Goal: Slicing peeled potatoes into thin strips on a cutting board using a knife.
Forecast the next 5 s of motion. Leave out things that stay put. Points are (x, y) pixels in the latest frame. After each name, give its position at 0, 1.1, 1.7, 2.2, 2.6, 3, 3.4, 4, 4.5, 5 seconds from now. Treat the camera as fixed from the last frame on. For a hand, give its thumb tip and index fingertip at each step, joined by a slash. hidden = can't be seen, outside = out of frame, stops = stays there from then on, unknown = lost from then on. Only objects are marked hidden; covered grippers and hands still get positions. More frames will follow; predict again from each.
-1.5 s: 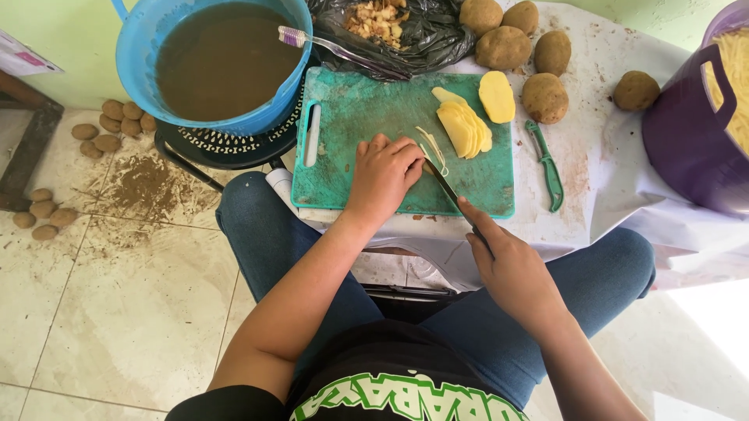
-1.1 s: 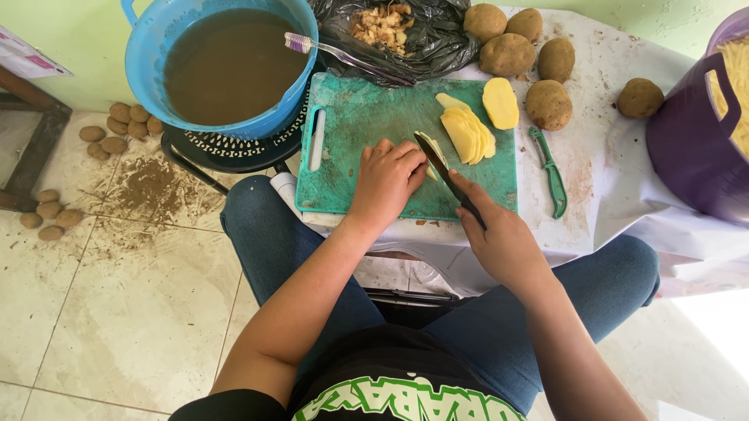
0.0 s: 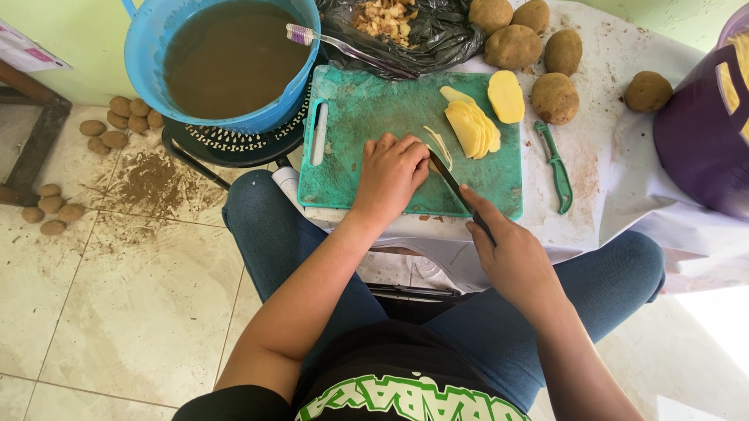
right hand: (474, 226)/(465, 192) (475, 230)/(464, 195) (465, 218)/(456, 184) (469, 222)/(457, 189) (468, 215)/(460, 180) (461, 216)/(453, 183) (465, 219)/(454, 184) (464, 218)/(454, 184) (478, 231)/(469, 197) (465, 220)/(456, 187)

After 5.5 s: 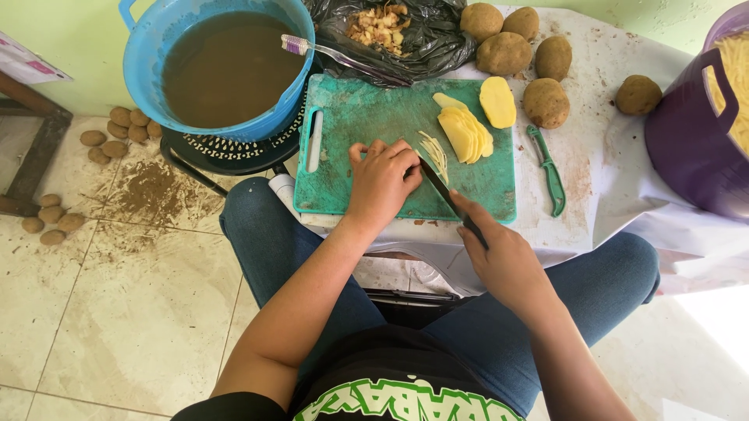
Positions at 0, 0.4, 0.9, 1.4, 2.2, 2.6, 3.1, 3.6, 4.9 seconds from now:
black-handled kitchen knife: (452, 202) (451, 197) (437, 187) (463, 195) (466, 200) (470, 205) (520, 212) (531, 215) (480, 209)
left hand: (415, 169)/(412, 170) (415, 169)/(413, 170) (415, 170)/(413, 168) (409, 162)/(419, 156) (456, 212)/(460, 177) (452, 204)/(456, 168) (427, 165)/(431, 142) (464, 194)/(461, 193) (411, 167)/(431, 163)
right hand: (464, 230)/(454, 198) (462, 226)/(455, 192) (451, 215)/(440, 181) (472, 224)/(465, 190) (474, 230)/(470, 203) (477, 240)/(477, 211) (538, 242)/(526, 216) (551, 238)/(542, 213) (504, 221)/(490, 206)

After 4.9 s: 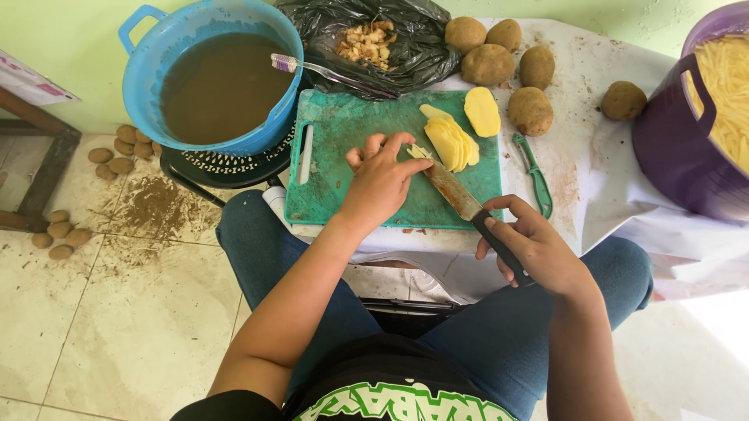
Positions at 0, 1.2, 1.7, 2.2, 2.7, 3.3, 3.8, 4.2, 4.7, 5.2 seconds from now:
black-handled kitchen knife: (473, 212) (478, 210) (467, 206) (598, 169) outside outside (517, 168) (505, 187) (499, 192) (457, 209)
bunch of thin potato strips: (420, 154) (417, 162) (417, 159) (546, 79) outside hidden hidden hidden hidden hidden
thin potato slice: hidden hidden hidden hidden hidden hidden hidden hidden (431, 162) (404, 163)
left hand: (405, 172)/(425, 168) (403, 168)/(406, 167) (412, 162)/(412, 163) (529, 87)/(537, 89) (724, 87)/(744, 97) outside (431, 142)/(441, 131) (436, 155)/(442, 141) (418, 164)/(424, 169) (399, 175)/(404, 161)
right hand: (496, 223)/(483, 208) (495, 220)/(483, 206) (484, 215)/(472, 201) (629, 187)/(616, 162) outside outside (533, 187)/(530, 172) (522, 203)/(514, 191) (514, 210)/(506, 196) (465, 227)/(465, 203)

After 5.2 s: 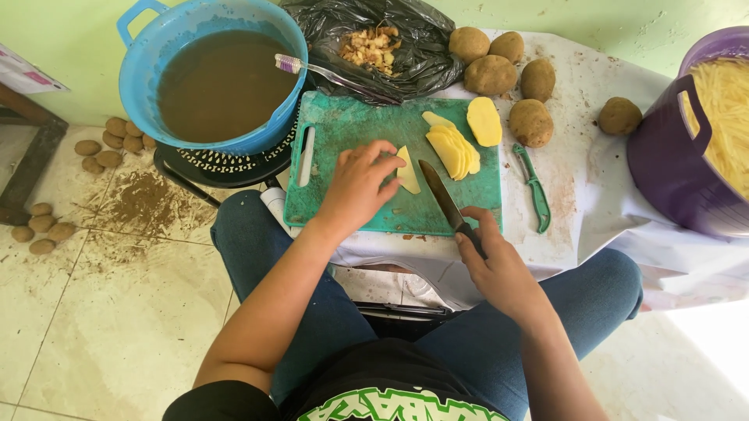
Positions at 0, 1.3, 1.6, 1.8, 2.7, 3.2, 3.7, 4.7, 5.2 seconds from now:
black-handled kitchen knife: (455, 219) (432, 189) (449, 218) (444, 198) (423, 171) (445, 212) (434, 189) (442, 207) (434, 190)
thin potato slice: (405, 171) (419, 173) stops
left hand: (399, 182)/(405, 169) (418, 179)/(416, 170) stops
right hand: (463, 236)/(463, 213) (445, 223)/(438, 190) (462, 255)/(458, 222) (452, 229)/(448, 198) (435, 202)/(426, 169) (456, 246)/(454, 214) (444, 221)/(440, 190) (456, 246)/(450, 213) (446, 224)/(440, 193)

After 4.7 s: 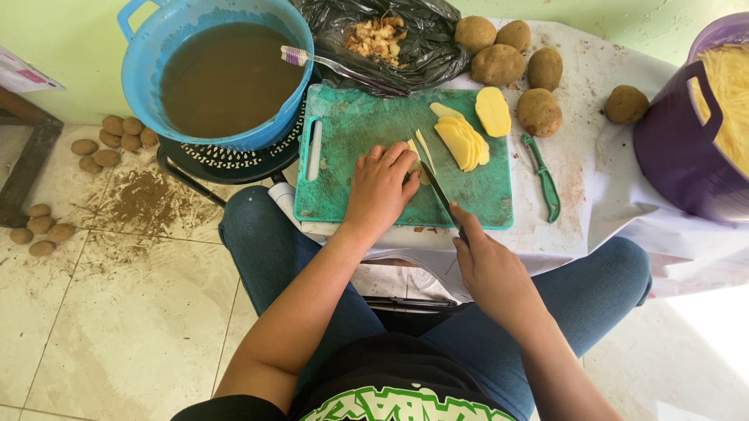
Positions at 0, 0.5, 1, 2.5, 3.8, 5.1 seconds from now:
black-handled kitchen knife: (445, 202) (437, 185) (425, 172) (447, 210) stops
right hand: (460, 241)/(454, 207) (450, 220)/(442, 187) (445, 209)/(433, 176) (463, 247)/(454, 214) (457, 244)/(450, 211) (457, 250)/(450, 216)

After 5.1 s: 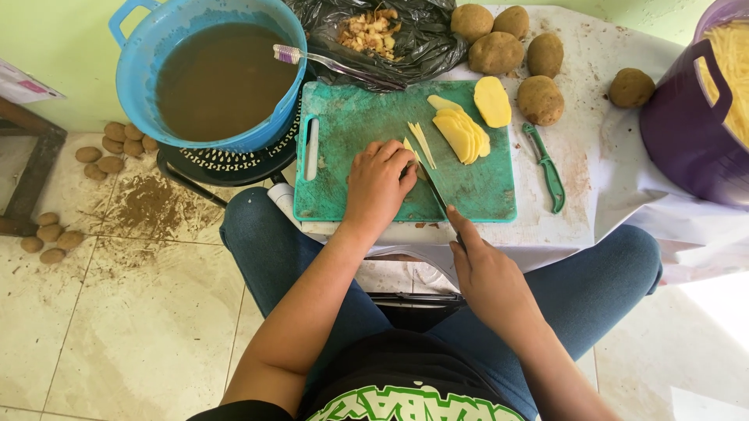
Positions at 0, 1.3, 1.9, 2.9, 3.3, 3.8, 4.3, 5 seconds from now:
black-handled kitchen knife: (444, 207) (439, 201) (432, 183) (446, 206) (430, 185) (441, 203) (431, 177) (437, 200)
right hand: (460, 246)/(451, 211) (455, 234)/(444, 200) (445, 212)/(437, 183) (456, 235)/(449, 203) (441, 212)/(433, 182) (455, 237)/(445, 204) (442, 205)/(433, 174) (448, 225)/(438, 192)

